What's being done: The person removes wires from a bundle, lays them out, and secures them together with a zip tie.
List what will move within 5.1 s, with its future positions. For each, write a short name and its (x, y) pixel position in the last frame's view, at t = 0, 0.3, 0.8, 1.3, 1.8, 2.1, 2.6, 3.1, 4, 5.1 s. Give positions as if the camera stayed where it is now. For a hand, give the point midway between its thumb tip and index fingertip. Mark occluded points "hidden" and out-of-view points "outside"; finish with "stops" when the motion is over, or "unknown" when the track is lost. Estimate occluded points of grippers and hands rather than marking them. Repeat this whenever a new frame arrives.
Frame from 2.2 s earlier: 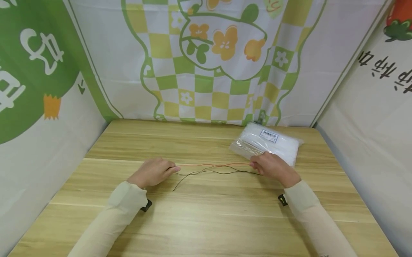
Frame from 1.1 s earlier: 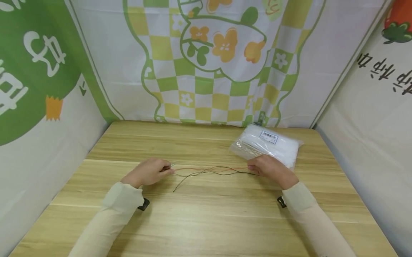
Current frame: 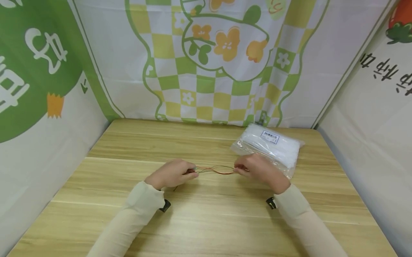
left hand: (188, 175) (195, 176) (207, 178) (203, 179) (204, 179) (204, 178) (185, 175) (173, 174) (166, 173) (164, 170)
right hand: (229, 170) (222, 171) (214, 172) (220, 172) (217, 174) (220, 173) (239, 166) (247, 165) (253, 162) (255, 164)

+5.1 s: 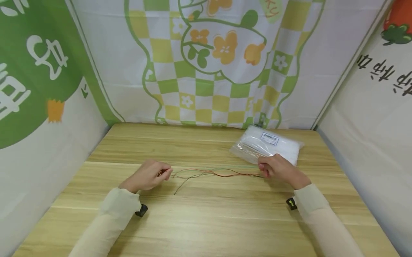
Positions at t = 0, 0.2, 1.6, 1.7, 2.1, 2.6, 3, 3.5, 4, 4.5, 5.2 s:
light green wire: (216, 168) (216, 167) (215, 177) stops
left hand: (164, 173) (166, 173) (164, 173) (167, 173) (180, 173) (196, 174) (206, 175) (212, 179) (211, 180) (194, 176) (181, 174)
right hand: (255, 165) (255, 167) (251, 171) (251, 171) (242, 171) (227, 172) (216, 175) (216, 176) (217, 176) (237, 172) (256, 170)

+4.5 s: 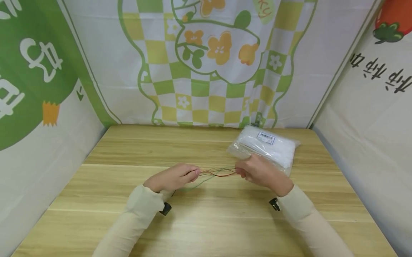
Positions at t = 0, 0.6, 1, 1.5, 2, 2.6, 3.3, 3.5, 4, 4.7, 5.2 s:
left hand: (190, 176) (177, 175) (174, 174) (168, 176) (161, 171) (163, 174) (169, 173) (162, 177) (166, 175) (193, 176) (205, 179)
right hand: (233, 172) (252, 169) (255, 168) (256, 166) (250, 164) (252, 168) (241, 169) (241, 170) (241, 167) (216, 172) (207, 175)

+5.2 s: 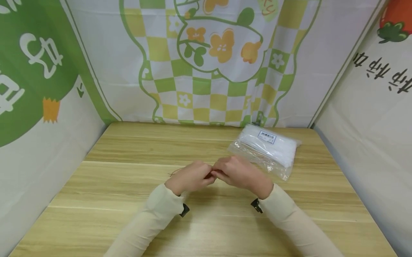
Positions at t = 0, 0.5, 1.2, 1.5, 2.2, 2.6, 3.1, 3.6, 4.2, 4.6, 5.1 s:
left hand: (206, 177) (205, 177) (209, 180) (199, 177) (201, 177) (196, 175) (185, 178) (167, 176) (178, 164) (183, 170) (174, 172)
right hand: (208, 173) (217, 170) (216, 176) (228, 171) (230, 172) (242, 166) (244, 164) (254, 166) (245, 166) (241, 163) (246, 164)

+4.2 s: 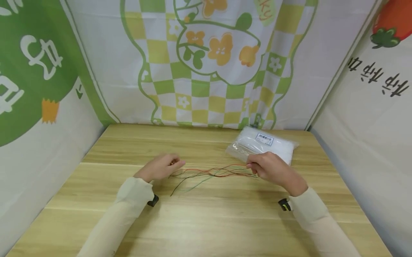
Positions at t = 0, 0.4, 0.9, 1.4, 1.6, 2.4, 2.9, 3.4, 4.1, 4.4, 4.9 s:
left hand: (177, 165) (182, 171) (173, 174) (166, 168) (164, 168) (169, 175) (166, 172) (177, 173) (194, 176) (203, 178) (211, 178)
right hand: (243, 167) (239, 165) (244, 165) (244, 169) (242, 170) (239, 170) (238, 170) (242, 167) (232, 166) (219, 171) (211, 176)

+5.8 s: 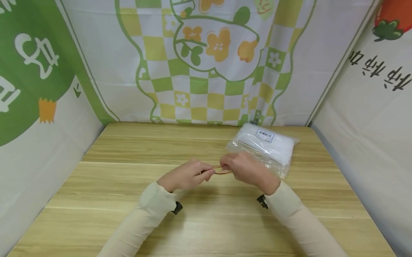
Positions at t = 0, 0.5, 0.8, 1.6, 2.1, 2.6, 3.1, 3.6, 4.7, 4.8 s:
yellow wire: (218, 169) (219, 167) (218, 168) (216, 165) (215, 161) (213, 165) (210, 167) stops
left hand: (205, 175) (192, 174) (187, 174) (177, 175) (173, 176) (166, 172) (161, 171) (163, 175) stops
right hand: (219, 167) (237, 161) (234, 165) (245, 161) (248, 159) (246, 162) (245, 164) (241, 167) (237, 166) (236, 166)

